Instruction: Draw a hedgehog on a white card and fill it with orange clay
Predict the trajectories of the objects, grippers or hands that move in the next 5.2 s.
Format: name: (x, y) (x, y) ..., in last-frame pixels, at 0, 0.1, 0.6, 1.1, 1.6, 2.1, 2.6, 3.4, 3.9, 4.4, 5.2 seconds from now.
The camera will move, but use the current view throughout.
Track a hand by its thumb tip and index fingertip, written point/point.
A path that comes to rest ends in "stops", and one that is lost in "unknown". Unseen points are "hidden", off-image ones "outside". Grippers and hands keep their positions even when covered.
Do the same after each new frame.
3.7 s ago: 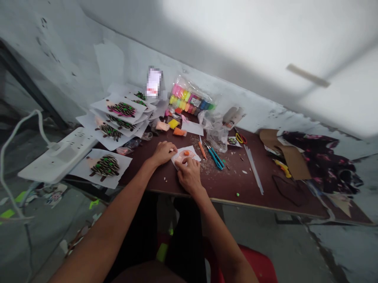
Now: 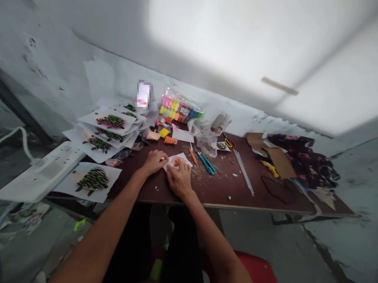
left hand: (166, 159)/(167, 161) (166, 160)/(167, 161) (165, 160)/(167, 160) (166, 160)/(167, 160) (167, 155)/(165, 157) (167, 156)/(167, 155) (172, 164)/(171, 161) (174, 170)/(170, 170) (166, 156)/(166, 155) (164, 156)/(166, 157) (163, 165)/(167, 161)
right hand: (167, 171)/(167, 167) (167, 171)/(167, 166) (166, 171)/(167, 167) (167, 172)/(168, 170) (171, 170)/(172, 169) (172, 169)/(171, 170) (172, 169)/(173, 165) (172, 170)/(170, 172) (181, 166)/(178, 165) (178, 169)/(175, 170) (172, 168)/(171, 170)

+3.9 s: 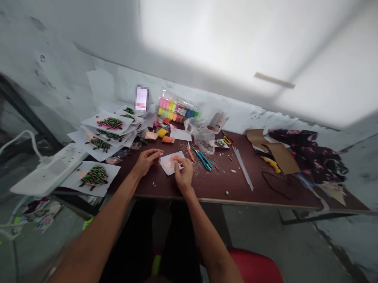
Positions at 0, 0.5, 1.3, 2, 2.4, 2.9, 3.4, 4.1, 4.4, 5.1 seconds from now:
left hand: (162, 153)/(162, 152) (161, 154)/(164, 155) (161, 163)/(165, 159) (160, 162)/(165, 159) (159, 162)/(165, 160) (159, 162)/(165, 160) (159, 162)/(165, 160) (157, 158)/(161, 155) (159, 158)/(161, 156) (161, 157)/(164, 156)
right hand: (177, 162)/(175, 162) (175, 166)/(173, 167) (170, 166)/(169, 168) (175, 171)/(168, 167) (176, 170)/(168, 165) (176, 170)/(169, 166) (176, 171)/(168, 166) (173, 173)/(166, 169) (169, 175)/(162, 170) (170, 171)/(162, 166)

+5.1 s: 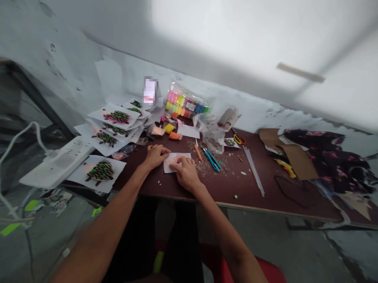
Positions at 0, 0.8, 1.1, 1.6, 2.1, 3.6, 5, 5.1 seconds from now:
left hand: (167, 154)/(170, 153) (168, 168)/(168, 158) (168, 167)/(169, 157) (168, 168)/(169, 157) (168, 168)/(169, 157) (168, 166)/(172, 154) (174, 152)/(171, 156) (173, 152)/(170, 156)
right hand: (176, 170)/(168, 164) (180, 168)/(170, 163) (176, 168)/(168, 164) (178, 168)/(168, 163) (180, 168)/(172, 165) (195, 165)/(189, 161) (171, 152)/(170, 154) (172, 153)/(170, 155)

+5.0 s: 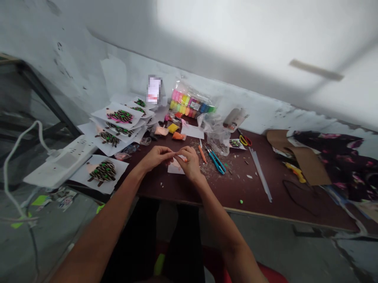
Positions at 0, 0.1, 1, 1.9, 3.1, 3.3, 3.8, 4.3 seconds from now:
left hand: (177, 154)/(174, 158) (176, 154)/(173, 158) (170, 155)/(172, 154) stops
right hand: (175, 154)/(174, 155) (175, 154)/(173, 156) (176, 165)/(171, 162) (176, 169)/(173, 164) (178, 167)/(170, 161) stops

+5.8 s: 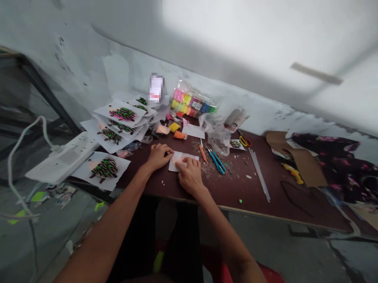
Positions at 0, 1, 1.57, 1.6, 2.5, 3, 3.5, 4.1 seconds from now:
left hand: (171, 155)/(173, 155) (172, 165)/(173, 155) stops

